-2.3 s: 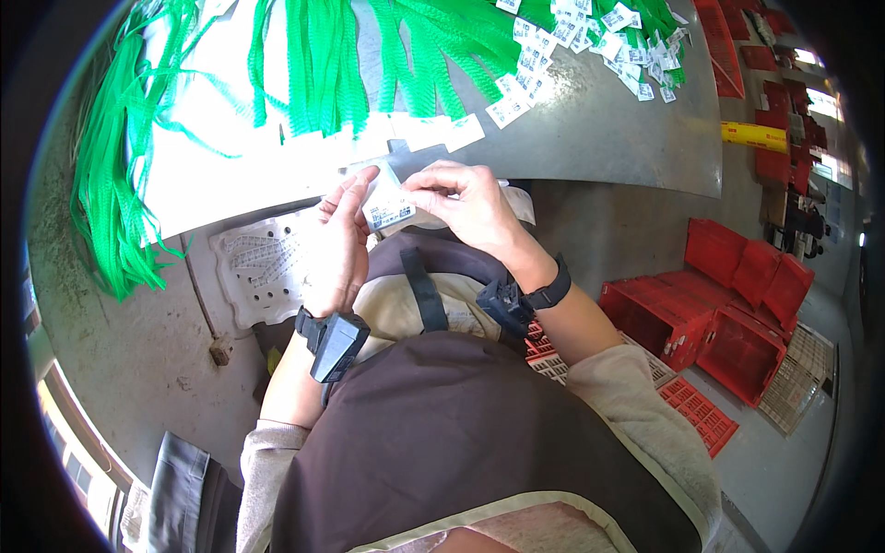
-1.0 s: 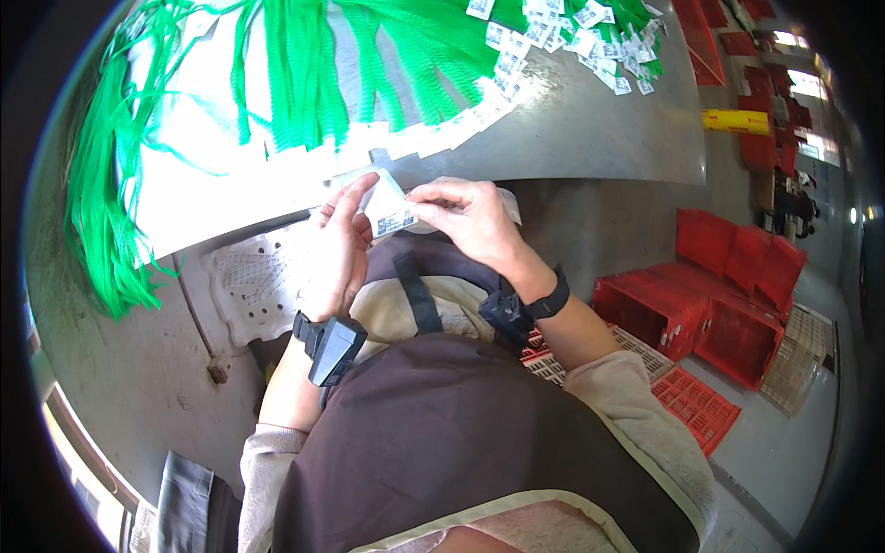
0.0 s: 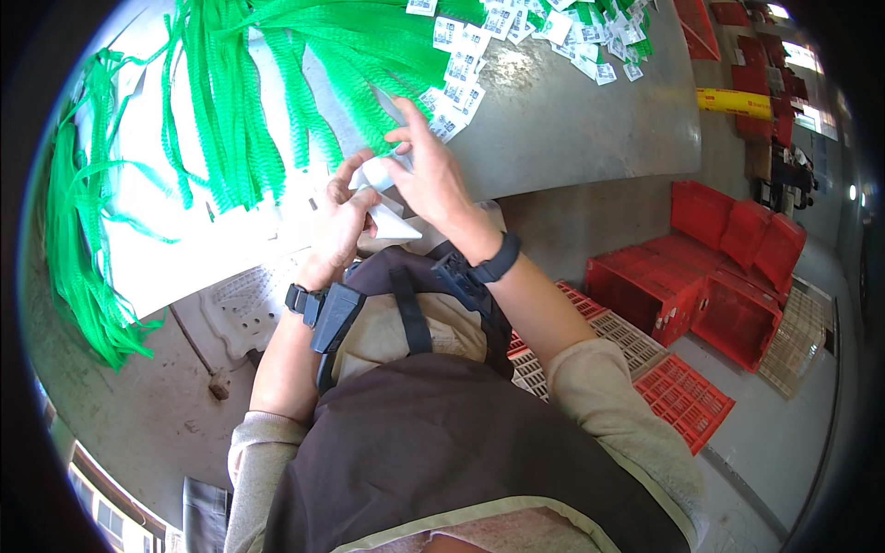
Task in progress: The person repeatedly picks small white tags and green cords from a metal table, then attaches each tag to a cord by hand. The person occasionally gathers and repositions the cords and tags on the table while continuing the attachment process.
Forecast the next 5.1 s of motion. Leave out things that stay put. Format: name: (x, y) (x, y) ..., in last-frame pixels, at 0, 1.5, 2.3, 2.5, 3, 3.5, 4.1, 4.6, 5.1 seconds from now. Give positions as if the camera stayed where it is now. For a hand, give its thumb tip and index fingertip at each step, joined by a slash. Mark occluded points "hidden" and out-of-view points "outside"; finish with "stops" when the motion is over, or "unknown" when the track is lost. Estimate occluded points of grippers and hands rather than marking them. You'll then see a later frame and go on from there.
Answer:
white label backing strip: (389, 220) (411, 252) (323, 292) (292, 296) (286, 304) (310, 285) (313, 274) (319, 274) (293, 288)
white printed label: (379, 171) (403, 156) (442, 125) (441, 125) (439, 125) (439, 125) (439, 125) hidden hidden
white printed label: hidden hidden hidden hidden hidden (310, 305) (353, 181) (434, 125) (378, 158)
left hand: (376, 194)/(371, 157) (402, 227)/(391, 179) (326, 294)/(325, 278) (309, 302)/(302, 290) (253, 301)/(271, 276) (293, 276)/(290, 250) (313, 281)/(291, 256) (321, 280)/(316, 265) (271, 284)/(285, 261)
right hand: (388, 162)/(401, 105) (425, 147)/(432, 144) (442, 126)/(439, 105) (444, 128)/(442, 112) (336, 296)/(313, 267) (338, 290)/(335, 278) (385, 167)/(390, 163) (452, 120)/(461, 75) (318, 284)/(309, 272)

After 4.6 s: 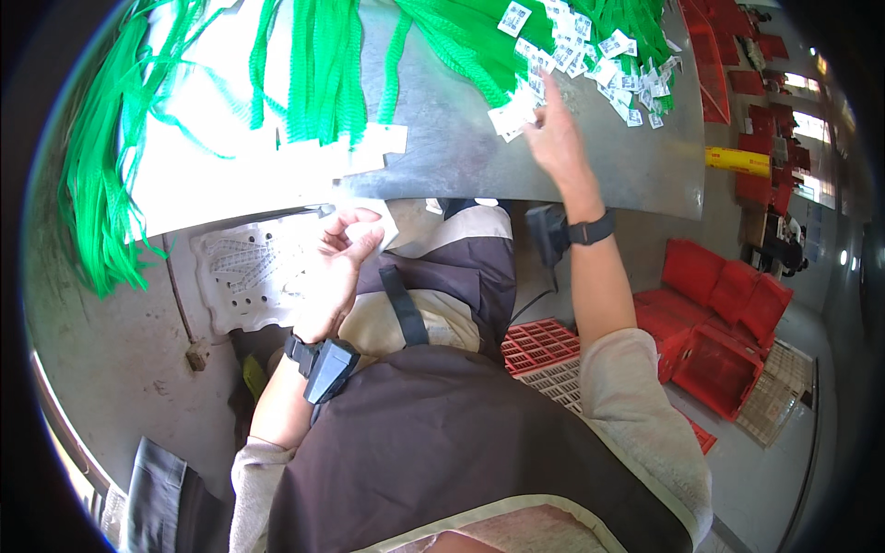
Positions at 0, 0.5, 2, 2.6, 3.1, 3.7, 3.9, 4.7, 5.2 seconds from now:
white label backing strip: (376, 224) (350, 228) (279, 227) (249, 241) (282, 238) (295, 234) (278, 234) (305, 240) (272, 250)
white printed label: (510, 120) (481, 122) hidden hidden hidden hidden hidden hidden hidden
white printed label: hidden (355, 241) (283, 237) (262, 141) (475, 10) (483, 22) (483, 22) (483, 22) hidden
white printed label: hidden hidden hidden hidden hidden (304, 243) (304, 188) hidden hidden
white printed label: hidden hidden hidden hidden hidden hidden hidden (314, 251) (298, 154)
left hand: (377, 231)/(376, 215) (329, 217)/(346, 203) (247, 223)/(262, 209) (223, 249)/(232, 234) (261, 234)/(269, 220) (269, 223)/(281, 211) (249, 229)/(260, 219) (282, 233)/(295, 216) (245, 253)/(256, 240)
right hand: (520, 123)/(533, 89) (380, 228)/(374, 215) (303, 225)/(297, 215) (274, 134)/(286, 127) (492, 12)/outside (327, 237)/(327, 229) (331, 182)/(343, 176) (340, 239)/(334, 227) (304, 172)/(313, 165)

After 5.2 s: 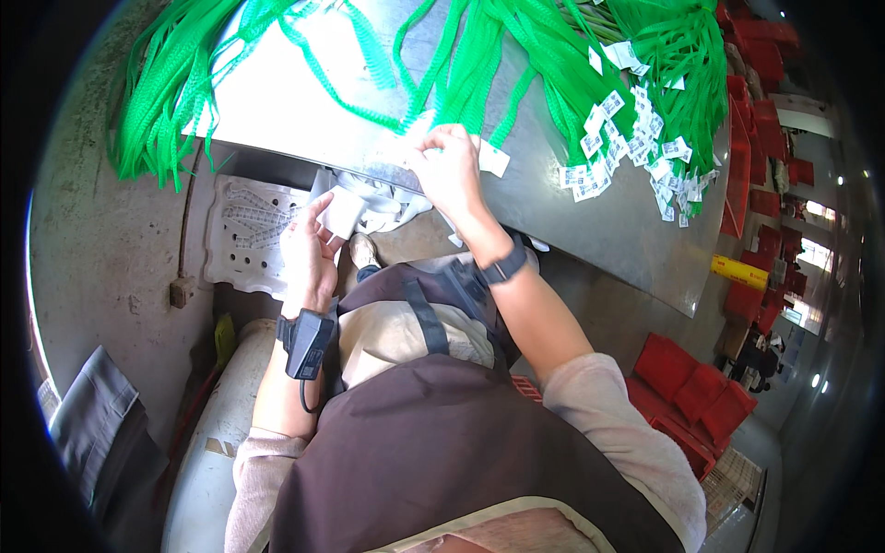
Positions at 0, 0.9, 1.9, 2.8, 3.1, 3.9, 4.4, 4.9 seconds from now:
white label backing strip: (342, 212) (391, 218) (396, 224) (370, 204) (401, 212) (441, 218) (424, 210) (424, 208)
white printed label: hidden (397, 232) (559, 144) hidden hidden hidden hidden hidden
white printed label: hidden hidden hidden hidden hidden (448, 233) (553, 178) (541, 152)
left hand: (315, 202)/(327, 196) (372, 193)/(390, 187) (382, 217)/(390, 202) (343, 186)/(349, 182) (387, 208)/(397, 203) (417, 187)/(433, 186) (400, 180)/(412, 181) (410, 195)/(413, 184)
right hand: (411, 154)/(421, 152) (427, 234)/(425, 219) (573, 160)/(585, 142) (444, 157)/(450, 157) (519, 148)/(528, 134) (460, 235)/(459, 216) (562, 170)/(563, 170) (538, 155)/(546, 143)

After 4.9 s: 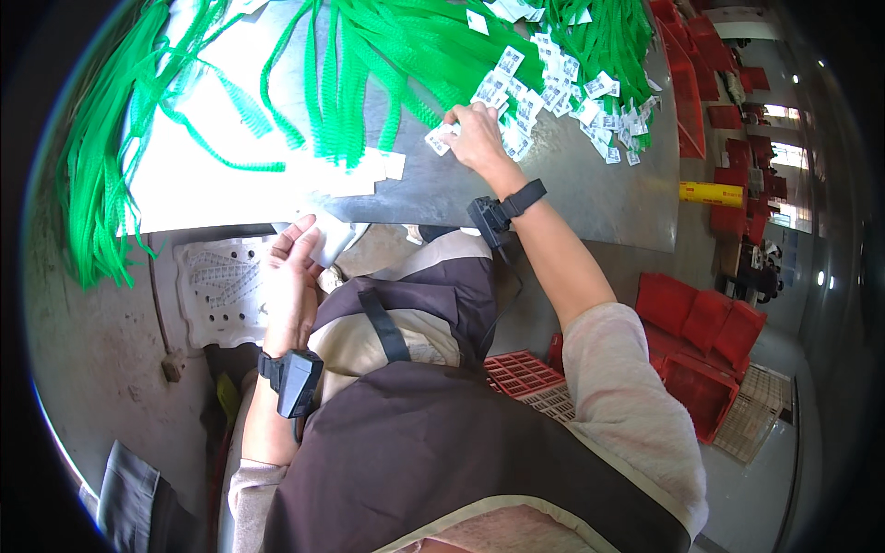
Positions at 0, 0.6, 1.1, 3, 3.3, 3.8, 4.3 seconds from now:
white label backing strip: (329, 238) (337, 243) (307, 244) (330, 246) (323, 244) (315, 244) (292, 239)
white printed label: (442, 137) (466, 146) (466, 146) hidden hidden hidden hidden
white printed label: hidden (345, 255) (353, 199) hidden hidden hidden hidden
white printed label: hidden hidden hidden hidden (330, 254) (322, 250) (352, 169)
left hand: (309, 231)/(313, 218) (305, 229)/(324, 217) (274, 233)/(286, 226) (305, 241)/(314, 226) (293, 234)/(311, 219) (281, 230)/(295, 220) (294, 242)/(288, 225)
right hand: (444, 140)/(449, 125) (377, 235)/(368, 209) (373, 200)/(383, 190) (469, 119)/(474, 86) (360, 243)/(354, 228) (350, 239)/(353, 234) (376, 172)/(382, 167)

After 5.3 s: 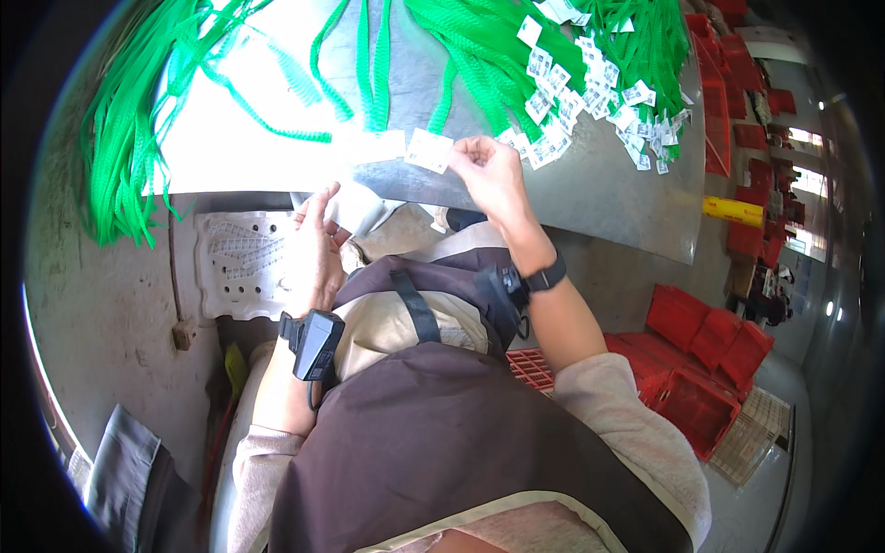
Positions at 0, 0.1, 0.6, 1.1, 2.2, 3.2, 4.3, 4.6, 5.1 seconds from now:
white label backing strip: (355, 209) (352, 206) (360, 208) (358, 215) (348, 212) (357, 201) (342, 200) (312, 220) (297, 230)
white printed label: (430, 151) (432, 145) (541, 105) hidden hidden hidden hidden hidden hidden
white printed label: hidden hidden hidden hidden hidden hidden (347, 205) (364, 142) (370, 128)
left hand: (325, 190)/(332, 185) (325, 191)/(333, 186) (341, 201)/(349, 185) (327, 196)/(346, 188) (318, 193)/(337, 184) (326, 200)/(336, 184) (309, 187)/(324, 180) (288, 208)/(303, 201) (282, 224)/(291, 213)
right hand: (445, 160)/(447, 162) (452, 144)/(454, 147) (532, 118)/(541, 92) (388, 216)/(388, 209) (382, 217)/(376, 205) (421, 167)/(419, 143) (370, 206)/(373, 200) (380, 131)/(386, 127) (377, 117)/(388, 105)

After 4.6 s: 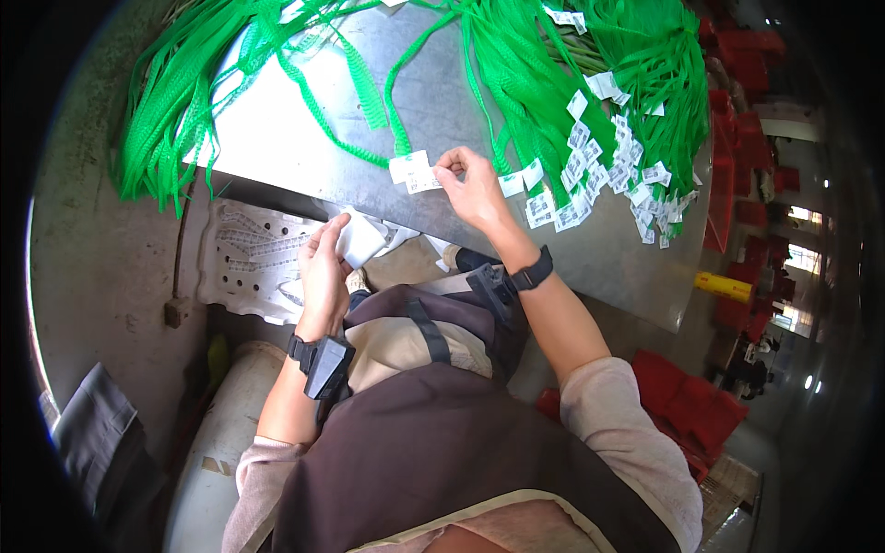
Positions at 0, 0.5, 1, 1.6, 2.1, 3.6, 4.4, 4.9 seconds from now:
white label backing strip: (358, 238) (342, 243) (398, 212) (458, 195) (470, 218) (334, 280) (324, 248) (338, 280)
tied bundle of green mesh bags with tags: (526, 97) (526, 97) (526, 97) (526, 97) (499, 58) (573, 14) stops
loose bundle of green mesh bags: (173, 97) (173, 97) (173, 97) (173, 97) (173, 97) (216, 29) (212, 53) hidden
white printed label: (420, 177) (426, 165) (470, 147) (487, 164) hidden hidden hidden hidden
left hand: (339, 221)/(352, 217) (329, 234)/(339, 225) (399, 164)/(411, 189) (475, 156)/(469, 171) (473, 182)/(461, 217) (330, 293)/(345, 303) (323, 268)/(336, 277) (327, 289)/(343, 296)
right hand: (438, 171)/(442, 168) (435, 156)/(446, 148) (473, 142)/(480, 143) (490, 161)/(491, 128) outside/(521, 1) outside outside unknown

